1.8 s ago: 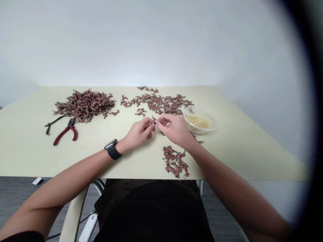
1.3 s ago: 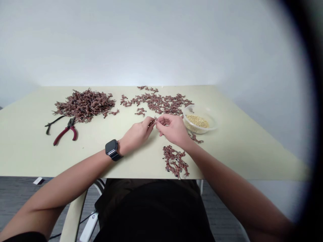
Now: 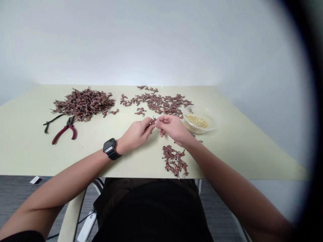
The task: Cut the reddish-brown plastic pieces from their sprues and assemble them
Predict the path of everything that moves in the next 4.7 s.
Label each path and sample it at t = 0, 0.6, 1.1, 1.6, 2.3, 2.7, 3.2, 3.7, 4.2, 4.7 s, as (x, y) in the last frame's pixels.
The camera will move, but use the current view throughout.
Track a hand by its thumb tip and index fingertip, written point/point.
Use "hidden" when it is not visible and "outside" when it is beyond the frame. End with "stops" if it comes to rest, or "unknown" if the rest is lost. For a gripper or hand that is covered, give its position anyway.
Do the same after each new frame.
left hand: (155, 126)/(153, 129) (155, 124)/(152, 132) (155, 125)/(152, 132) (156, 126)/(156, 131) (153, 124)/(153, 127) (153, 123)/(153, 126) (154, 119)/(154, 126) (154, 118)/(154, 125) (153, 116)/(157, 123) (159, 122)/(157, 124)
right hand: (152, 122)/(156, 124) (157, 124)/(156, 125) (157, 124)/(157, 126) (157, 121)/(155, 121) (191, 113)/(191, 114) (195, 118)/(192, 118) (192, 111)/(192, 112) (195, 116)/(194, 117) (172, 114)/(173, 116) (158, 122)/(162, 127)

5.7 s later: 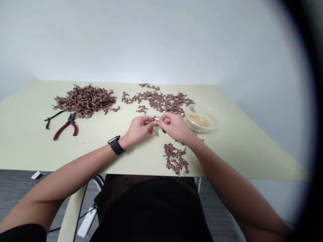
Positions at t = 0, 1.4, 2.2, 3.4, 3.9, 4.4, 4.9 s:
left hand: (159, 122)/(157, 125) (156, 123)/(158, 124) (156, 123)/(159, 117) (158, 121)/(162, 121) (158, 123)/(161, 118) (160, 122)/(164, 121) (159, 123)/(162, 119)
right hand: (160, 122)/(162, 124) (158, 119)/(159, 121) (156, 116)/(161, 122) (158, 115)/(159, 118) stops

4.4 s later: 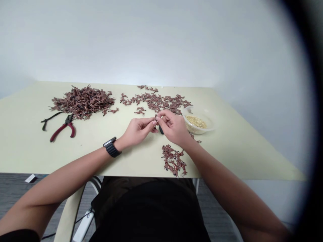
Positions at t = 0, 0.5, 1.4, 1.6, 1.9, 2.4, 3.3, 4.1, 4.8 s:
small reddish-brown plastic figure: (155, 118) (155, 119) (155, 119) (156, 120) (157, 124) (156, 121) (157, 121) (141, 116) (141, 118)
black-handled pliers: (160, 128) (160, 128) (160, 128) (160, 128) (160, 128) (160, 128) (160, 128) (159, 114) (157, 117)
left hand: (158, 123)/(162, 123) (157, 125)/(160, 120) (157, 126)/(159, 126) (159, 125)/(161, 127) (158, 123)/(162, 128) (157, 128)/(160, 122) (155, 129)/(160, 121) (152, 117)/(142, 116) (155, 123)/(143, 122)
right hand: (157, 118)/(158, 121) (156, 117)/(157, 120) (155, 119)/(157, 123) (156, 120)/(158, 121) (159, 121)/(159, 123) (156, 120)/(163, 125) (156, 120)/(161, 124) (172, 107)/(172, 118) (154, 127)/(157, 113)

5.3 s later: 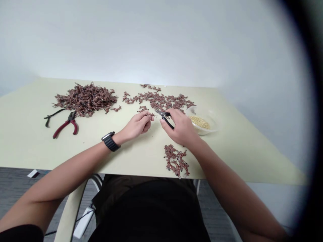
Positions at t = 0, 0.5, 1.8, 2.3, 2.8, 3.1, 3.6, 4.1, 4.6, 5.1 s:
small reddish-brown plastic figure: (151, 116) (149, 122) (150, 116) (152, 116) (151, 114) (153, 115) (153, 116) (151, 108) (154, 118) (154, 117)
black-handled pliers: (165, 118) (164, 124) (161, 121) (163, 120) (167, 117) (166, 118) (166, 118) (163, 114) (166, 118) (166, 118)
left hand: (152, 116)/(153, 121) (150, 121)/(149, 128) (155, 117)/(153, 120) (153, 116)/(155, 112) (151, 113)/(154, 109) (153, 115)/(155, 114) (155, 116)/(156, 112) (152, 114)/(152, 107) (154, 116)/(156, 117) (155, 116)/(156, 113)
right hand: (163, 120)/(164, 115) (162, 128)/(161, 121) (157, 122)/(159, 126) (158, 121)/(160, 126) (163, 119)/(164, 119) (164, 122)/(163, 114) (163, 122)/(163, 117) (163, 117)/(163, 122) (164, 123)/(162, 115) (162, 122)/(162, 118)

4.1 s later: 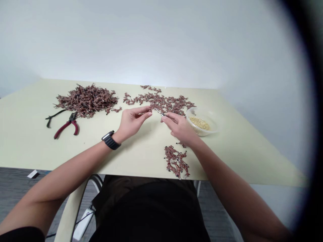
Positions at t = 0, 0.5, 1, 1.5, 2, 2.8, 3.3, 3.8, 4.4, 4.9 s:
small reddish-brown plastic figure: (151, 109) (153, 119) (154, 118) (152, 111) (153, 118) (151, 111) (153, 117) stops
black-handled pliers: (163, 115) (166, 119) (166, 119) (164, 114) (167, 119) (162, 119) (168, 118) (168, 120) stops
left hand: (152, 115)/(152, 108) (154, 117)/(156, 118) (154, 117)/(156, 114) (154, 116)/(153, 110) (153, 116)/(156, 114) (151, 120)/(154, 111) (152, 115)/(154, 115) stops
right hand: (162, 118)/(163, 123) (164, 124)/(162, 116) (162, 123)/(162, 119) (163, 117)/(164, 122) (163, 123)/(162, 119) (160, 121)/(162, 128) (165, 121)/(165, 118) (166, 124)/(164, 117) stops

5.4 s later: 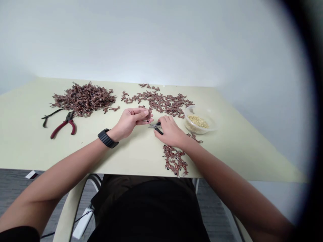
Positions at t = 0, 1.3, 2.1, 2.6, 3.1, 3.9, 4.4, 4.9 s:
small reddish-brown plastic figure: (149, 115) (155, 119) stops
left hand: (149, 112)/(151, 113) (158, 121)/(159, 118) (158, 123)/(160, 117) (156, 125)/(158, 116) (159, 124)/(159, 117) (159, 124)/(160, 117) (157, 122)/(155, 114) (159, 125)/(159, 116)
right hand: (156, 130)/(158, 126) (159, 119)/(158, 122) (158, 119)/(159, 119) (156, 119)/(158, 122) (157, 118)/(159, 120) stops

